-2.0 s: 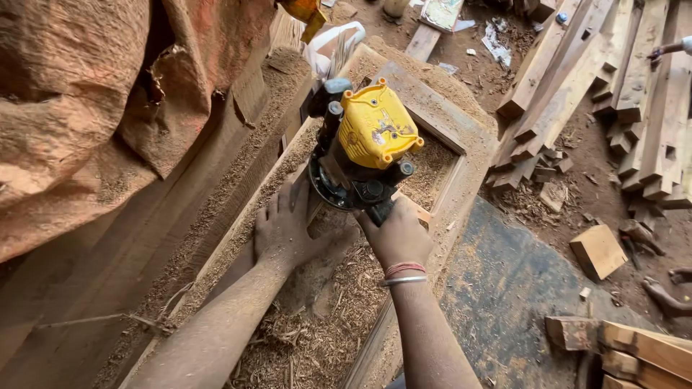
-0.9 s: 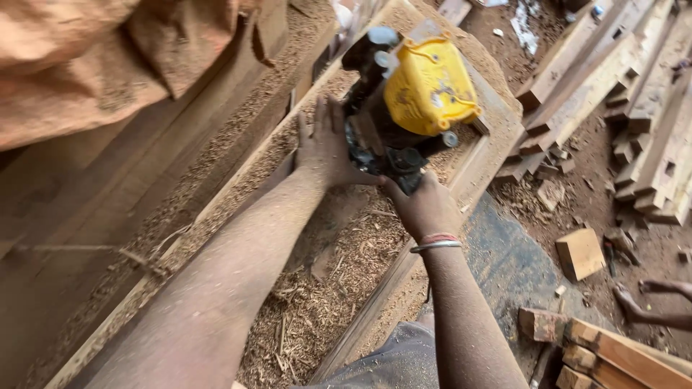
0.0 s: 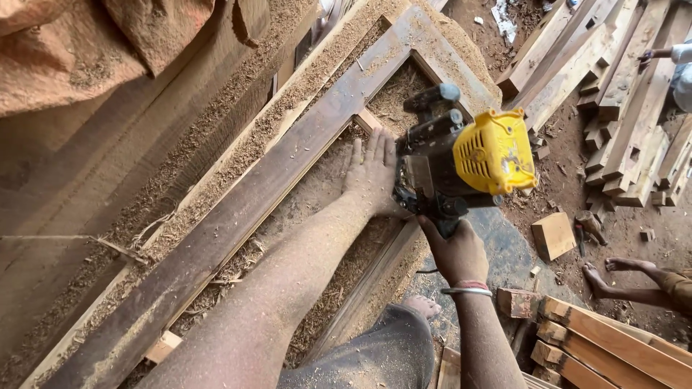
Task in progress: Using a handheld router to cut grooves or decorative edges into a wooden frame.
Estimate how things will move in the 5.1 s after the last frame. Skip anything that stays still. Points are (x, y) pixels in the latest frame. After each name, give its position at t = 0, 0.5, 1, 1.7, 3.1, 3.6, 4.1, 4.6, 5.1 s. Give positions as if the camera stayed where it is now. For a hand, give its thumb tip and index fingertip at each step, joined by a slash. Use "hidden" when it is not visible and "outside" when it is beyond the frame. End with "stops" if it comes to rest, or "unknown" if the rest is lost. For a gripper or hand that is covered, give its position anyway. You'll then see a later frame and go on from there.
yellow and black handheld router: (460, 160) (477, 180) (455, 209) (408, 257) (405, 268) (258, 338) (112, 355) (125, 345) (81, 306)
left hand: (410, 219)/(385, 134) (413, 190)/(410, 140) (411, 262)/(382, 173) (388, 315)/(340, 224) (338, 234)/(327, 226) outside outside outside outside
right hand: (421, 220)/(445, 236) (431, 236)/(463, 237) (413, 269)/(443, 262) (387, 327)/(423, 307) unknown

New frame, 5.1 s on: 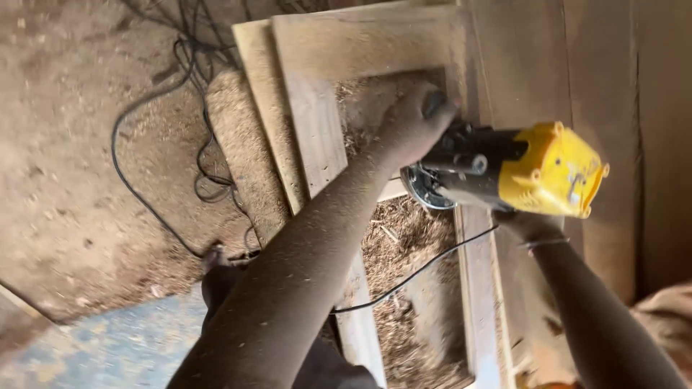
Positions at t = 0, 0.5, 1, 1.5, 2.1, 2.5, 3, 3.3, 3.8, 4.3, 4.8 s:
yellow and black handheld router: (503, 168) (499, 156) (499, 167) (430, 180) (376, 186) (378, 169) (368, 127) (369, 102) (367, 67) (366, 114) (373, 167)
left hand: (455, 97)/(440, 99) (448, 89)/(440, 86) (451, 84)/(442, 99) (350, 103)/(351, 132) (293, 104)/(304, 125) (364, 239)/(306, 195) (365, 200)/(290, 156) (360, 178)/(279, 128) (350, 138)/(268, 74) (324, 164)/(259, 123) (331, 209)/(303, 186)
right hand: (499, 206)/(501, 176) (493, 200)/(502, 184) (494, 214)/(504, 189) (445, 220)/(446, 187) (389, 245)/(404, 226) (374, 246)/(402, 227) (370, 213)/(399, 189) (362, 195)/(396, 173) (350, 146)/(386, 135) (374, 195)/(406, 188) (388, 245)/(416, 215)

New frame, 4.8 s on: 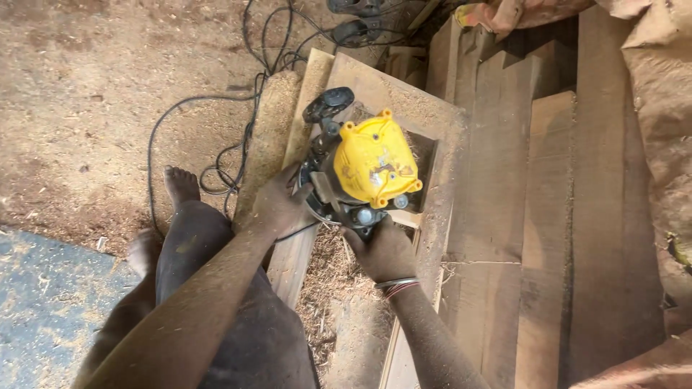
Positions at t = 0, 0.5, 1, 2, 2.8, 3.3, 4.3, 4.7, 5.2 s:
yellow and black handheld router: (360, 164) (356, 157) (382, 92) (416, 85) (435, 92) (443, 100) (426, 98) (431, 104) (439, 101)
wooden frame with two crossbars: (351, 276) (351, 276) (351, 276) (348, 221) (362, 236) (367, 248) (335, 220) (333, 222) (336, 237)
left hand: (312, 185)/(300, 159) (312, 185)/(306, 153) (353, 166)/(311, 100) (357, 141)/(331, 61) (380, 124)/(377, 72) (385, 125)/(400, 77) (333, 110)/(386, 61) (344, 108)/(381, 60) (361, 122)/(394, 76)
right hand: (343, 229)/(377, 224) (340, 221)/(375, 223) (350, 159)/(379, 163) (363, 141)/(385, 153) (384, 144)/(395, 164) (389, 140)/(393, 168) (360, 111)/(360, 147) (372, 109)/(371, 153) (388, 102)/(378, 139)

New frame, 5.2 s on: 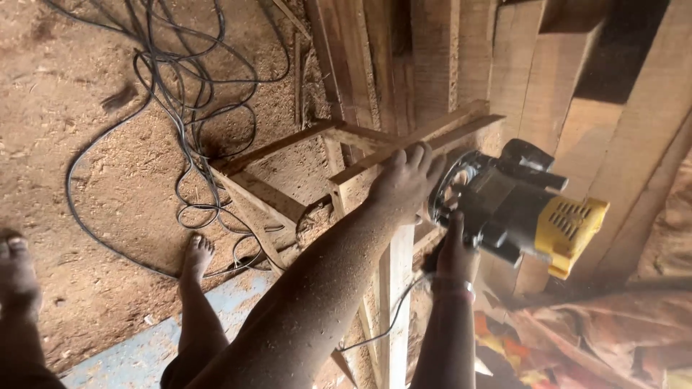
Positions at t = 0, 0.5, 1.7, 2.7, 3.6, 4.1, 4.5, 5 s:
yellow and black handheld router: (517, 207) (526, 196) (545, 182) (515, 161) (514, 172) (495, 167) (509, 170) (536, 179)
wooden frame with two crossbars: (416, 286) (416, 285) (425, 283) (416, 276) (418, 271) (424, 276) (425, 276) (418, 278)
left hand: (419, 212)/(443, 149) (411, 220)/(434, 150) (422, 176)/(438, 140) (427, 189)/(438, 137) (433, 191)/(445, 142) (430, 192)/(435, 139) (428, 196)/(435, 144) (529, 134)/(519, 122)
right hand: (459, 211)/(446, 230) (473, 195)/(459, 212) (495, 171)/(484, 188) (499, 199)/(511, 185) (490, 197)/(495, 177) (490, 199)/(495, 181) (496, 195)/(503, 177) (505, 200)/(517, 181)

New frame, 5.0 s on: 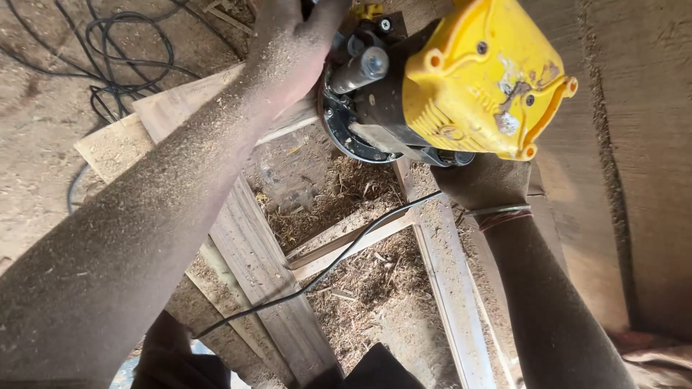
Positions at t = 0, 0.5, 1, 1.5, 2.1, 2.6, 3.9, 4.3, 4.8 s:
yellow and black handheld router: (446, 92) (467, 132) (468, 208) (446, 237) (362, 278) (345, 286) (295, 276) (284, 295) (244, 237)
left hand: outside (375, 35)/(375, 6) (423, 112)/(416, 89) (419, 141)/(407, 116) (302, 196)/(299, 148) (296, 216)/(301, 191) (262, 213)/(259, 179) (249, 224)/(249, 196) (191, 156)/(195, 131)
right hand: (429, 148)/(442, 111) (436, 177)/(437, 142) (443, 248)/(453, 224) (429, 279)/(446, 265) (363, 312)/(380, 285) (352, 342)/(368, 312) (317, 333)/(358, 308) (316, 335)/(344, 313) (283, 281)/(316, 265)

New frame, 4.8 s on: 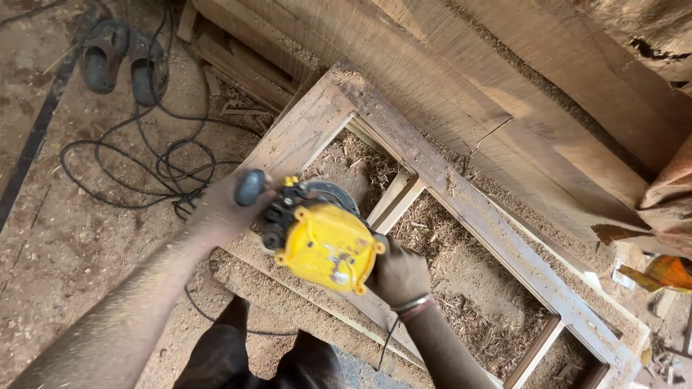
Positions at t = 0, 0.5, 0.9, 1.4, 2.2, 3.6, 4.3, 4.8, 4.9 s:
yellow and black handheld router: (319, 238) (282, 212) (276, 230) (365, 134) (387, 112) (417, 111) (458, 127) (449, 117) (439, 143)
wooden frame with two crossbars: (443, 276) (443, 276) (443, 276) (430, 259) (414, 249) (416, 242) (414, 237) (425, 255) (425, 255)
left hand: (271, 197)/(265, 184) (252, 226)/(232, 179) (272, 216)/(258, 179) (334, 166)/(301, 89) (344, 155)/(299, 85) (392, 154)/(345, 104) (421, 182)/(368, 118) (248, 378)/(234, 339) outside/(197, 363)
right hand: (357, 261)/(375, 242) (312, 249)/(342, 228) (317, 257)/(335, 249) (347, 189)/(359, 175) (347, 176)/(387, 157) (404, 156)/(423, 141) (436, 191)/(459, 175) (443, 204)/(456, 186) (433, 231)/(422, 211)

